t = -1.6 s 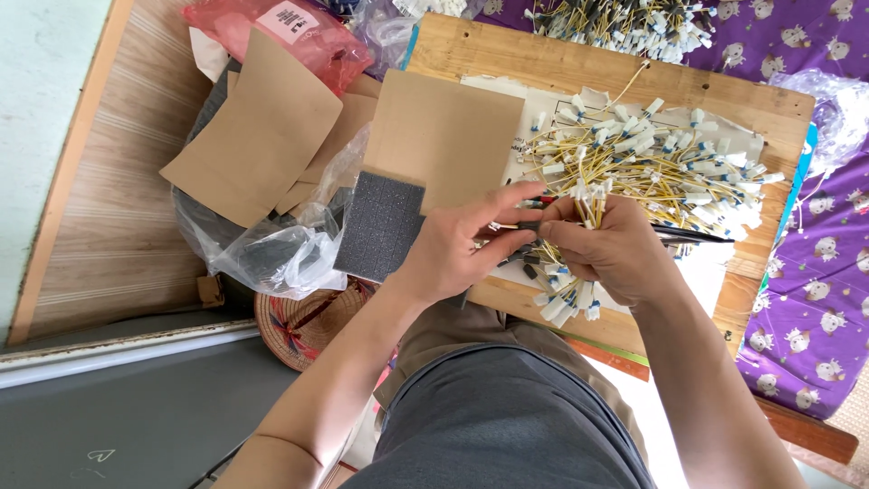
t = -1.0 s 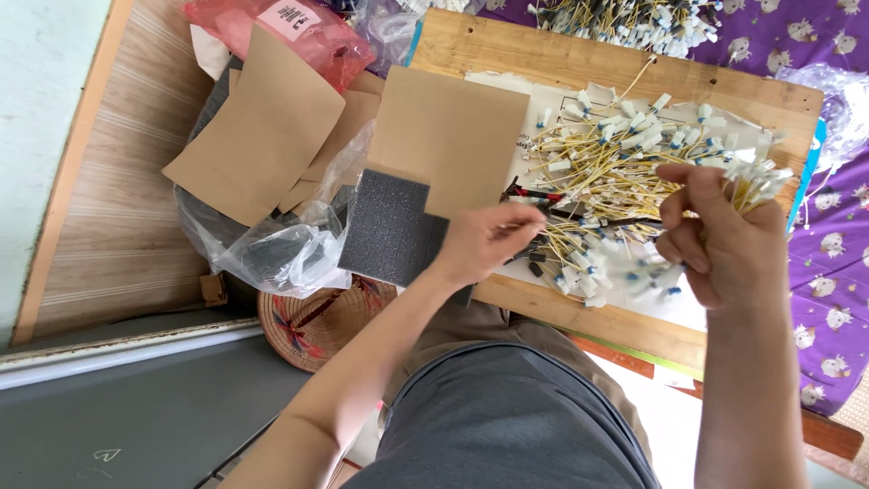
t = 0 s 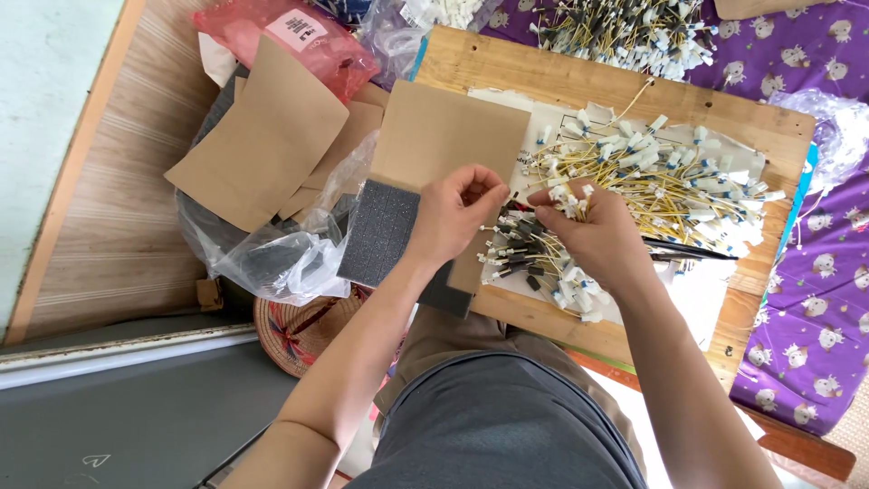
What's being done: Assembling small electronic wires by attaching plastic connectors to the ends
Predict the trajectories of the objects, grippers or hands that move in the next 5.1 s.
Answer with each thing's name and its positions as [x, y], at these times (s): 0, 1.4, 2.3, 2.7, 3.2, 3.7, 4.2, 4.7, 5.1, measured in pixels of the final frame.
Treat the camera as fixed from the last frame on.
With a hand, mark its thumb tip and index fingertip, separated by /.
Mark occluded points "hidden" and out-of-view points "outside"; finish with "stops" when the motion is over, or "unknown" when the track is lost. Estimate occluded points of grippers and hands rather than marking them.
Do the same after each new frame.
bundle of yellow wires with white connectors: [576, 224] [581, 228] [578, 229] [578, 232] [592, 224] [596, 242] [598, 246] [618, 257] [613, 247]
yellow wire with white connectors: hidden hidden hidden hidden [528, 208] [524, 223] [526, 233] [534, 238] [540, 247]
left hand: [508, 190]/[503, 191] [522, 230]/[515, 226] [525, 229]/[521, 234] [530, 217]/[523, 225] [510, 209]/[546, 228] [541, 240]/[535, 201] [540, 252]/[535, 174] [537, 238]/[539, 215] [541, 251]/[542, 233]
right hand: [533, 211]/[535, 199] [547, 224]/[549, 207] [547, 219]/[552, 201] [550, 228]/[549, 205] [554, 210]/[560, 204] [554, 232]/[560, 225] [557, 239]/[563, 235] [605, 205]/[580, 207] [582, 218]/[578, 219]

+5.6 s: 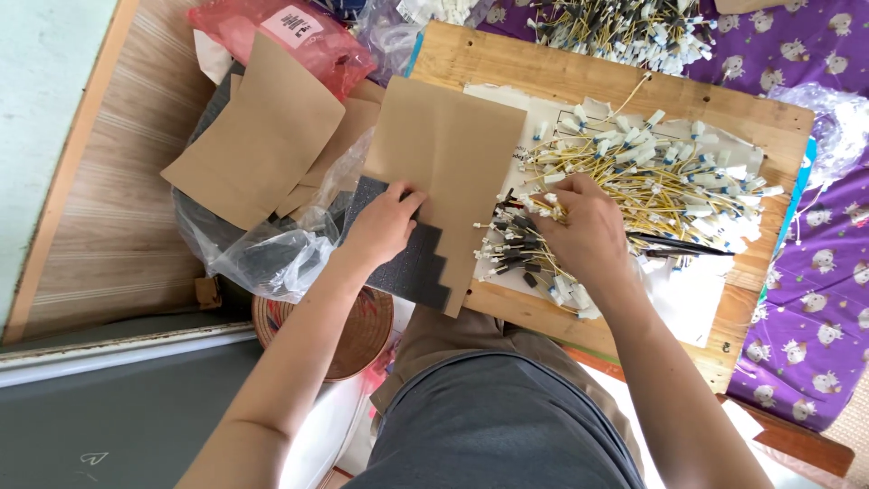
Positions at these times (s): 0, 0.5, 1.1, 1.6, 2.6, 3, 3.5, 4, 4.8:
bundle of yellow wires with white connectors: [557, 228] [570, 221] [574, 223] [576, 223] [595, 238] [590, 236] [579, 245] [620, 249] [578, 223]
small gray foam pad: hidden [450, 203] [529, 216] [534, 217] [539, 210] [539, 219] [531, 232] hidden hidden
yellow wire with white connectors: hidden hidden hidden hidden [531, 206] [528, 222] [524, 229] hidden hidden
left hand: [410, 225]/[420, 198] [450, 215]/[433, 208] [523, 223]/[517, 224] [526, 215]/[517, 223] [531, 212]/[536, 196] [541, 255]/[541, 177] [538, 246]/[535, 193] [490, 201]/[486, 198] [537, 246]/[530, 228]
right hand: [540, 214]/[538, 198] [546, 220]/[544, 210] [544, 214]/[541, 205] [547, 214]/[558, 197] [553, 220]/[561, 222] [550, 227]/[557, 226] [546, 239]/[547, 238] [608, 217]/[580, 207] [537, 204]/[539, 195]

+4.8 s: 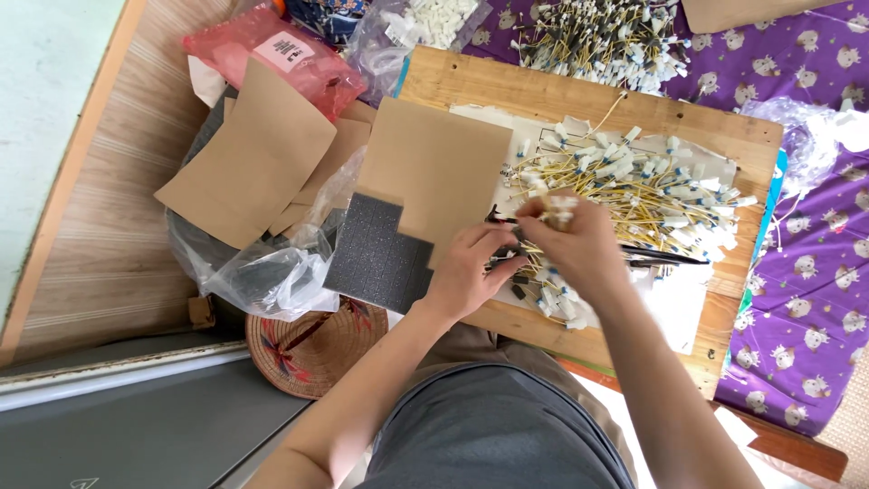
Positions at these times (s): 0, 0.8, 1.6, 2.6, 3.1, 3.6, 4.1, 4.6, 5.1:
bundle of yellow wires with white connectors: [559, 238] [540, 233] [547, 232] [561, 239] [574, 230] [577, 239] [573, 248] [591, 249] [536, 236]
small gray foam pad: hidden hidden [446, 227] [516, 234] [519, 224] [519, 240] [512, 228] hidden hidden
yellow wire with white connectors: hidden hidden hidden hidden hidden [506, 231] [503, 228] [513, 239] [496, 248]
left hand: [522, 260]/[515, 243] [419, 267]/[429, 245] [449, 236]/[434, 229] [514, 228]/[506, 234] [502, 232]/[509, 257] [516, 248]/[513, 220] [492, 211]/[504, 191] [508, 244]/[498, 214] [501, 252]/[498, 241]
right hand: [520, 220]/[522, 211] [515, 226]/[522, 206] [521, 216]/[524, 208] [528, 234]/[534, 220] [539, 214]/[545, 213] [536, 229]/[543, 228] [527, 238]/[538, 235] [559, 203]/[544, 217] [519, 226]/[511, 205]

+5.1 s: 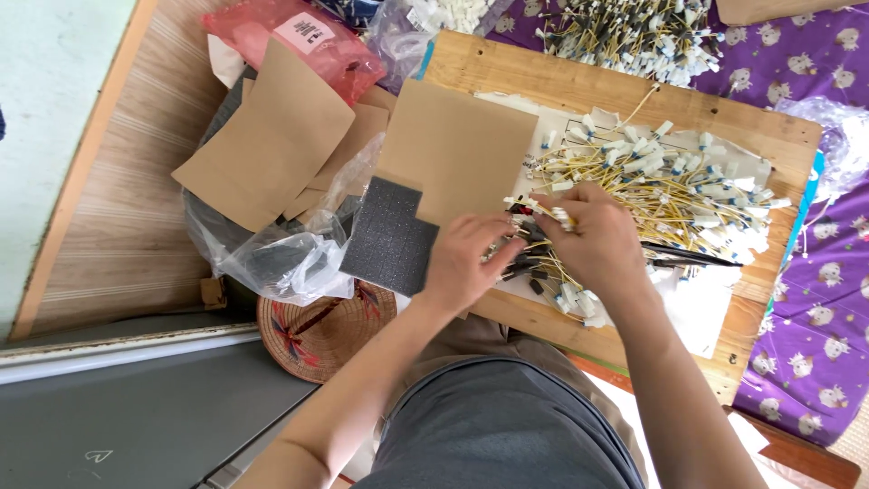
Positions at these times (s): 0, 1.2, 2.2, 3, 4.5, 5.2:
bundle of yellow wires with white connectors: [559, 231] [581, 233] [583, 230] [583, 232] [605, 238] [605, 258]
small gray foam pad: hidden hidden [527, 229] [536, 225] [547, 210] [546, 233]
left hand: [522, 246]/[518, 235] [416, 228]/[417, 195] [511, 239]/[507, 227] [528, 234]/[523, 234] [506, 189]/[551, 213] [512, 196]/[538, 189]
right hand: [542, 220]/[535, 199] [548, 225]/[550, 208] [541, 228]/[544, 210] [546, 223]/[548, 208] [565, 227]/[575, 226] [567, 244]/[572, 244]

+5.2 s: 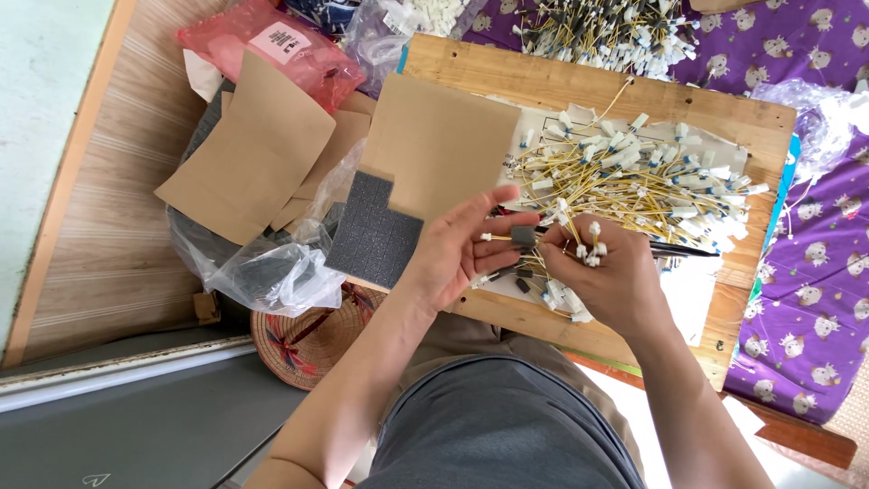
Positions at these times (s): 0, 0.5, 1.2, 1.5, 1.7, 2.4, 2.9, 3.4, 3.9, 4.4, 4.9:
bundle of yellow wires with white connectors: [581, 258] [575, 253] [564, 252] [562, 222] [554, 221] [560, 219] [566, 222] [566, 219] [565, 225] stops
small gray foam pad: hidden hidden hidden hidden hidden hidden [372, 193] [373, 187] [515, 226] stops
left hand: [487, 201]/[514, 192] [526, 259]/[525, 201] [542, 231]/[545, 212] [492, 196]/[491, 193] [489, 194]/[485, 197] [386, 210]/[396, 181] [392, 203]/[369, 185] [389, 196]/[371, 181] [500, 234]/[498, 227] [510, 233]/[505, 235] [515, 215]/[496, 230]
right hand: [544, 246]/[548, 246] [538, 249]/[540, 248] [531, 243]/[542, 270] [513, 219]/[512, 210] [513, 216]/[521, 204] [528, 227]/[535, 217] [527, 226]/[533, 212] [528, 228]/[533, 209] [528, 226]/[532, 209] [530, 225]/[531, 208] [526, 235]/[527, 214]

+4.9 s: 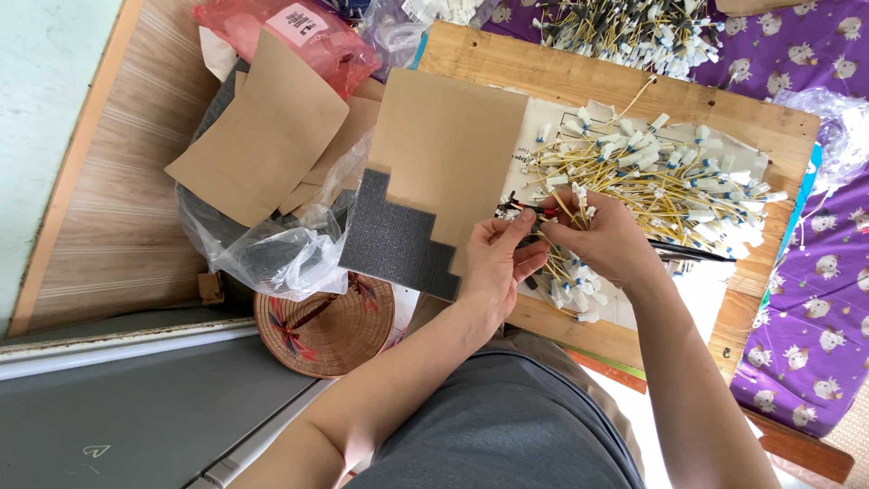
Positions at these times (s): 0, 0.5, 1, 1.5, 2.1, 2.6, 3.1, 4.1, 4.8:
bundle of yellow wires with white connectors: [578, 228] [595, 219] [593, 248] [588, 261] [607, 261] [580, 248] [569, 224] [572, 224] [579, 221]
small gray foam pad: [531, 225] [536, 215] [536, 248] [528, 239] hidden hidden hidden hidden hidden
small gray foam pad: hidden hidden hidden hidden hidden hidden hidden [381, 187] [464, 204]
left hand: [529, 211]/[508, 225] [526, 224]/[539, 267] [521, 227]/[540, 222] [489, 210]/[517, 204] [527, 249]/[518, 222] [530, 227]/[539, 215] [501, 195]/[504, 199] [383, 211]/[391, 176] [462, 208]/[446, 187]
right hand: [539, 232]/[542, 210] [556, 205]/[560, 197] [554, 238]/[554, 231] [539, 249]/[545, 244] [575, 217]/[557, 226] [552, 236]/[553, 251] [537, 212]/[534, 200] [548, 222]/[543, 211] [550, 230]/[548, 211]

